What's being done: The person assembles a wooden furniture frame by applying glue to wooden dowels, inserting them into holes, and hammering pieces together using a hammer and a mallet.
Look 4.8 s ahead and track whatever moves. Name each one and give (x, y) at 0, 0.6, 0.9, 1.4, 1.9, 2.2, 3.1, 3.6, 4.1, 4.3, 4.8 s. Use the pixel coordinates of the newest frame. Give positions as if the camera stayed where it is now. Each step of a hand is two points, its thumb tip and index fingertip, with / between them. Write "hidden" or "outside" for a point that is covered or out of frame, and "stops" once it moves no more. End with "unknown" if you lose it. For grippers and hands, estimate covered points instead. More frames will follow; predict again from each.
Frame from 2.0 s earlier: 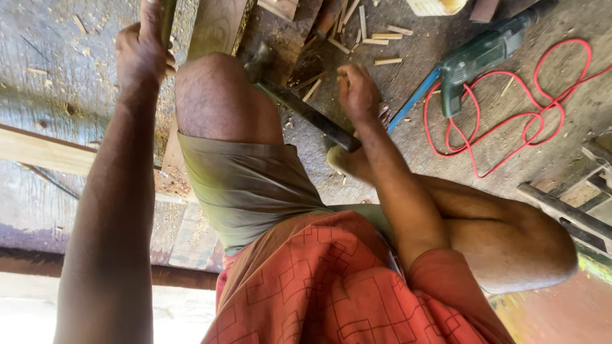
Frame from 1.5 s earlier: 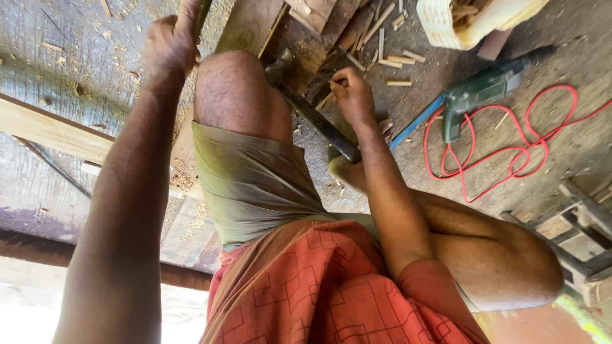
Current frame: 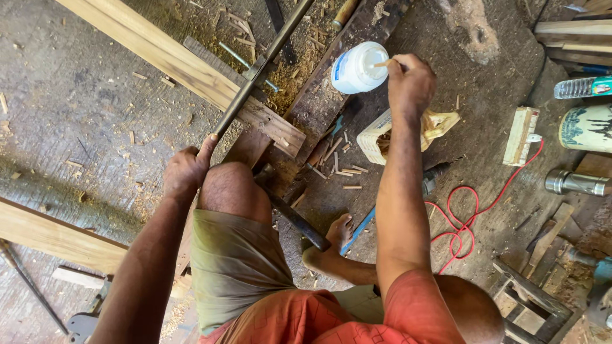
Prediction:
ball-peen hammer with dark handle: (290, 212) (290, 212) (290, 212) (290, 212) (290, 212) (290, 212) (290, 212) (285, 209) (327, 169) (311, 147) (299, 149)
small wooden dowel: (382, 64) (372, 81) (371, 76) (369, 81) (371, 89) (313, 118) (267, 119) stops
right hand: (389, 66)/(392, 64) (374, 96)/(376, 91) (367, 89)/(369, 89) (367, 94)/(371, 97) (373, 101)/(370, 97) (330, 124)/(329, 116) (281, 111)/(282, 117) (285, 223)/(293, 206) (320, 201)/(314, 191) (305, 169)/(312, 161) (303, 167)/(311, 161)

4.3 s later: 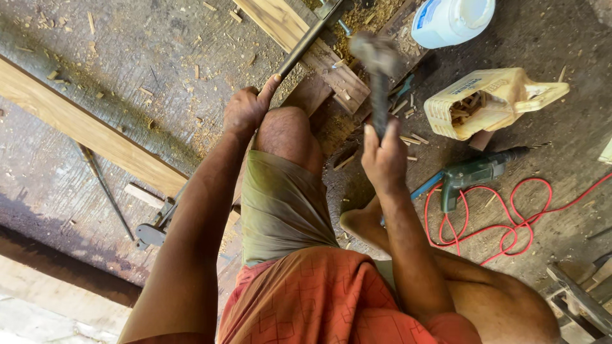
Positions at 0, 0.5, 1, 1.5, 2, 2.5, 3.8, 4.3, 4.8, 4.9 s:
ball-peen hammer with dark handle: (380, 100) (363, 103) (359, 100) (359, 98) (362, 97) (373, 89) (312, 153) stops
small wooden dowel: hidden hidden hidden hidden hidden hidden hidden (364, 151) (409, 47) (456, 16)
right hand: (367, 125)/(376, 118) (364, 123)/(373, 118) (359, 123)/(371, 119) (356, 123)/(368, 118) (362, 125)/(371, 123) (368, 119)/(380, 117) (348, 163)/(346, 156) (364, 155)/(357, 149) (421, 44)/(420, 33) (475, 6)/outside

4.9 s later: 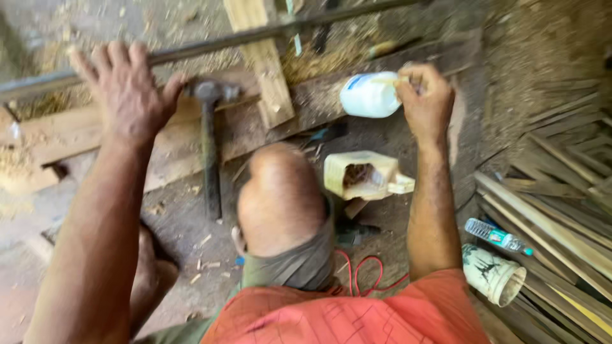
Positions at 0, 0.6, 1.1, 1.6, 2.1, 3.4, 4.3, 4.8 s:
ball-peen hammer with dark handle: (209, 145) (209, 145) (209, 145) (209, 145) (209, 145) (168, 198) (49, 186) (47, 190)
small wooden dowel: (385, 81) (387, 90) (392, 108) (390, 115) (172, 95) outside hidden hidden
left hand: (187, 77)/(142, 45) (181, 81)/(132, 38) (181, 80)/(130, 37) (174, 84)/(124, 30) (174, 97)/(159, 74) outside (12, 157)/outside outside
right hand: (400, 81)/(404, 71) (389, 92)/(390, 92) (402, 107)/(403, 107) (388, 114)/(389, 110) (186, 96)/(179, 86) (160, 208)/(164, 194) (70, 185)/(67, 161) (77, 180)/(78, 158)

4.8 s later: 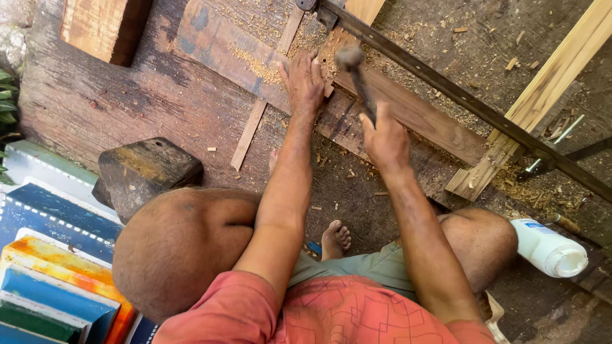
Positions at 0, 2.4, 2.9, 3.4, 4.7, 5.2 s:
ball-peen hammer with dark handle: (368, 105) (417, 136) (411, 136) stops
small wooden dowel: hidden hidden hidden (510, 171) (585, 277) (581, 274)
right hand: (370, 112)/(381, 102) (405, 141)/(410, 134) (381, 189)/(381, 188) (508, 188)/(515, 175) (593, 288)/(599, 287) (583, 280)/(585, 277)

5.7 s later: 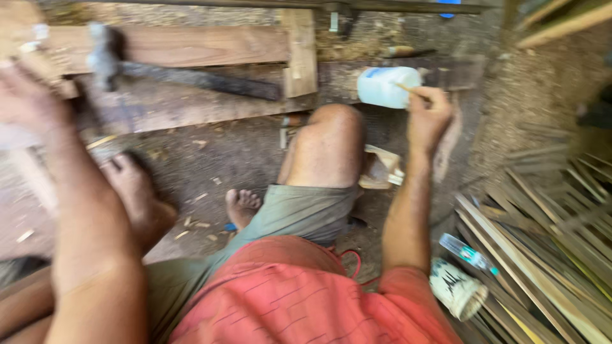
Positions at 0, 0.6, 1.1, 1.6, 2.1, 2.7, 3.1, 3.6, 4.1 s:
ball-peen hammer with dark handle: (182, 77) (182, 77) (167, 78) (184, 77) (89, 83) (78, 92) (76, 77) (66, 69) (63, 65)
small wooden dowel: (404, 88) (179, 45) outside outside outside (21, 61) stops
left hand: (31, 69)/(6, 59) (123, 48)/(109, 29) outside (0, 56)/outside (15, 59)/outside (71, 67)/(1, 67) (90, 79)/(6, 78) outside (4, 30)/(13, 31)
right hand: (413, 96)/(415, 90) (195, 37)/(191, 33) (184, 102)/(189, 59) (214, 92)/(208, 68) (130, 111)/(123, 91) (93, 105)/(100, 81) (97, 109)/(96, 57) (106, 101)/(108, 74) (106, 97)/(109, 71)

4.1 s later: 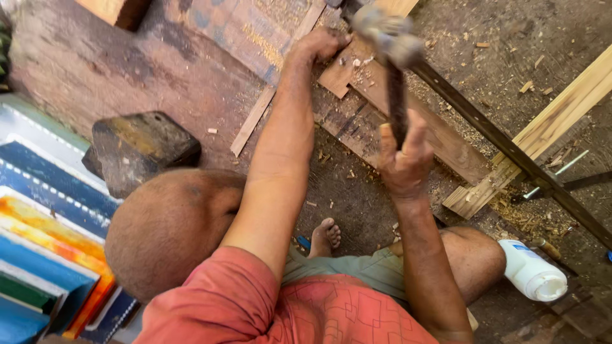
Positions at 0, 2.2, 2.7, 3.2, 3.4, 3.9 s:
ball-peen hammer with dark handle: (396, 97) (362, 201) (375, 211) stops
right hand: (390, 126)/(404, 115) (371, 211)/(369, 197) (439, 235)/(455, 218) (538, 307)/(541, 301) (462, 296)/(463, 293) (392, 257)/(421, 255)

